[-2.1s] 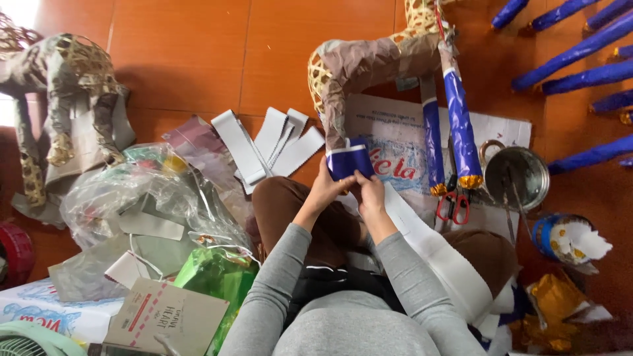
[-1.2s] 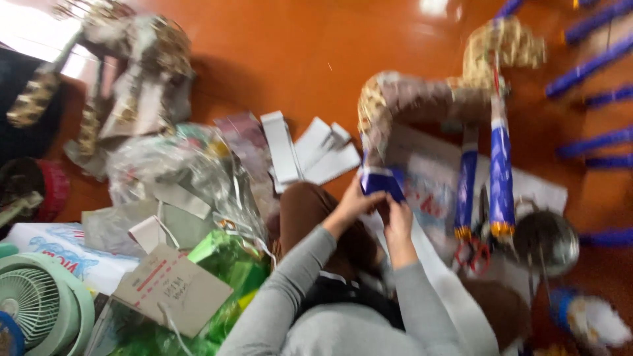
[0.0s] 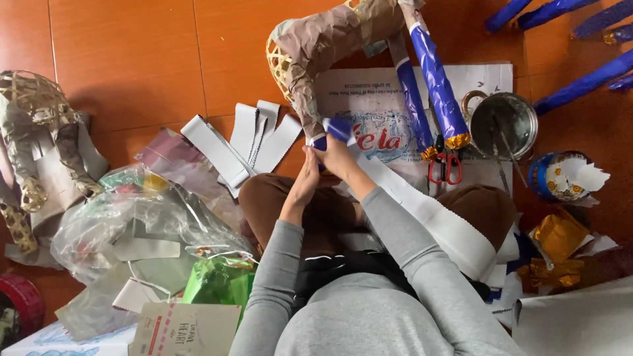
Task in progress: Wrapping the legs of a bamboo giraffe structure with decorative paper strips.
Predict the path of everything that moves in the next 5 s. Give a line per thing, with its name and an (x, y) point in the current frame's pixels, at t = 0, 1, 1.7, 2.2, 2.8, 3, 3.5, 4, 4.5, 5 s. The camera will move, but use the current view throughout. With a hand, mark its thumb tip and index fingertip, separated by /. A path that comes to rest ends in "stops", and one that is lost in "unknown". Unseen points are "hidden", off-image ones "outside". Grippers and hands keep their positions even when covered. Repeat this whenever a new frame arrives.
blue paper strip with white backing: (334, 132) (307, 153) (306, 157) (226, 109) (329, 117) (326, 126) (346, 137) (329, 116) (327, 114) (263, 149)
left hand: (311, 149)/(310, 145) (305, 176)/(308, 166) (310, 182)/(305, 174) (275, 116)/(264, 121) (322, 142)/(312, 145) (336, 146)/(318, 146) (332, 153)/(314, 146) (332, 153)/(307, 138) (338, 158)/(292, 131) (251, 147)/(207, 143)
right hand: (301, 149)/(316, 142) (302, 154)/(313, 147) (299, 159)/(311, 149) (299, 168)/(321, 127) (329, 140)/(330, 146) (327, 141)/(328, 145) (401, 129)/(398, 134) (297, 144)/(312, 142) (301, 132)/(305, 140) (297, 139)/(302, 141)

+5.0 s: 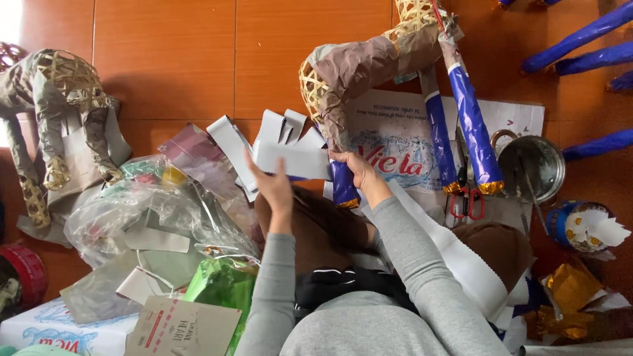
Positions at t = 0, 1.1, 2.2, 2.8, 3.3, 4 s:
blue paper strip with white backing: (295, 161) (353, 143) (368, 139) (331, 166) (326, 93) (360, 130)
left hand: (283, 157)/(242, 148) (352, 154)/(320, 140) (348, 167)/(321, 145) (354, 177)/(314, 159) (353, 119)/(351, 93) (356, 145)/(323, 134)
right hand: (326, 154)/(330, 156) (348, 145)/(347, 155) (320, 144)/(335, 149) (326, 145)/(326, 157) (320, 162)/(333, 139) (353, 137)/(349, 145)

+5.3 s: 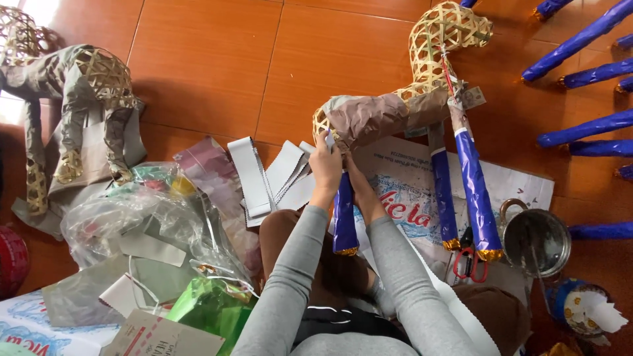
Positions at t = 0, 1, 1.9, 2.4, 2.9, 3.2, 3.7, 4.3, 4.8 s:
woven bamboo giraffe with blue legs: (392, 115) (392, 115) (392, 115) (389, 117) (384, 105) (339, 63) (294, 106) (301, 99) (298, 88)
blue paper strip with white backing: (330, 144) (344, 142) (347, 148) (341, 153) (353, 110) (380, 112) (331, 157) (332, 163) (325, 158)
left hand: (334, 146)/(327, 131) (341, 156)/(344, 138) (349, 142)/(351, 135) (343, 136)/(328, 122) (315, 190)/(335, 195) (324, 213)/(304, 168) (290, 244)/(265, 202) (264, 156)/(242, 128) (263, 139)/(251, 119)
right hand: (352, 143)/(340, 162) (346, 155)/(355, 151) (348, 152)/(358, 145) (335, 210)/(344, 193) (354, 176)/(351, 164) (394, 199)/(351, 207) (313, 247)/(326, 201) (340, 151)/(362, 129) (324, 108)/(347, 100)

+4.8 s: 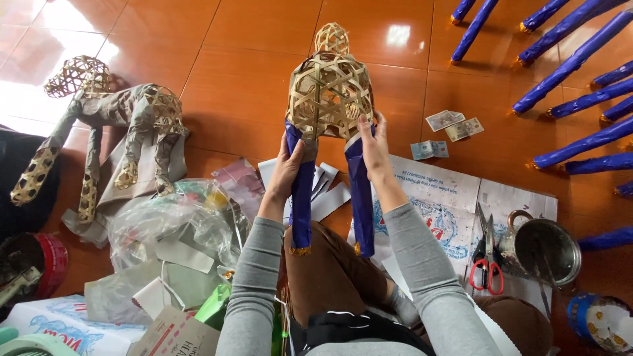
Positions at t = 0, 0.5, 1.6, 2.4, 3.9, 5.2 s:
woven bamboo giraffe with blue legs: (330, 104) (333, 108) (329, 129) (344, 124) stops
blue paper strip with white backing: (485, 321) (485, 321) (485, 321) (448, 310) outside (470, 350)
stack of long white paper strips: hidden hidden hidden (538, 343) outside outside
left hand: (303, 142)/(291, 127) (310, 146)/(294, 127) (317, 252)/(289, 209) (415, 305)/(425, 280) (468, 335)/(467, 334) (463, 309)/(468, 302)
right hand: (359, 110)/(375, 110) (361, 112)/(376, 109) (349, 247)/(375, 199) (462, 307)/(467, 293) outside outside

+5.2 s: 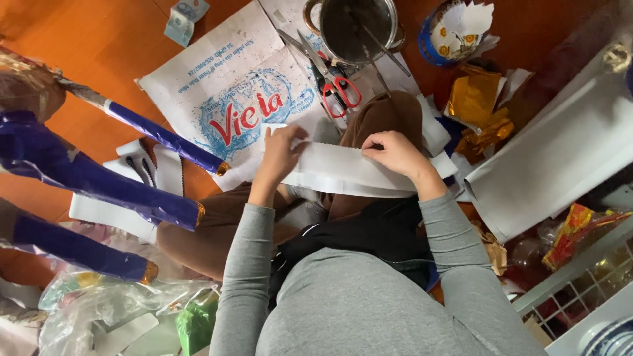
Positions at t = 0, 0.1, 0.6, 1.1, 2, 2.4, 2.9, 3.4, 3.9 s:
blue paper strip with white backing: (341, 166) (333, 169) (316, 166) (287, 167) (271, 176) (277, 177) (244, 177) (242, 99) (245, 106)
stack of long white paper strips: (351, 186) (344, 188) (332, 195) (318, 179) stops
thin glue brush: (374, 67) (374, 67) (374, 67) (374, 67) (374, 67) (374, 67) (374, 67) (374, 67) (375, 30)
left hand: (308, 146)/(307, 137) (324, 150)/(327, 132) (321, 145)/(318, 140) (316, 146)/(313, 143) (269, 140)/(276, 142) (307, 165)/(292, 139) (273, 154)/(239, 119) (284, 155)/(266, 142) (273, 147)/(261, 144)
right hand: (360, 154)/(360, 151) (351, 156)/(352, 153) (328, 131)/(327, 138) (316, 138)/(316, 142) (261, 276)/(269, 265) (262, 283)/(275, 264) (287, 148)/(302, 151) (236, 55)/(241, 48) (396, 66)/(394, 52)

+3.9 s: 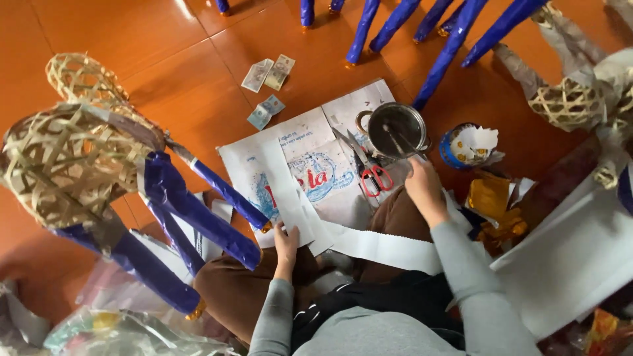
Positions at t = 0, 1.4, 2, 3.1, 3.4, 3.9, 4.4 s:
blue paper strip with white backing: (285, 188) (297, 194) (291, 177) (298, 202) (295, 204) (292, 204) (304, 196)
thin glue brush: (400, 148) (273, 159) (305, 243) (305, 188) (300, 179) (353, 167) (387, 181)
left hand: (295, 224)/(285, 220) (307, 224)/(306, 226) (295, 219)/(293, 224) (308, 242)/(313, 242) (307, 242)/(312, 243) (304, 245)/(305, 239) (307, 208)/(306, 199)
right hand: (411, 173)/(410, 162) (309, 182)/(297, 167) (342, 260)/(333, 253) (324, 205)/(319, 197) (317, 195)/(310, 188) (364, 173)/(366, 166) (322, 209)/(320, 204)

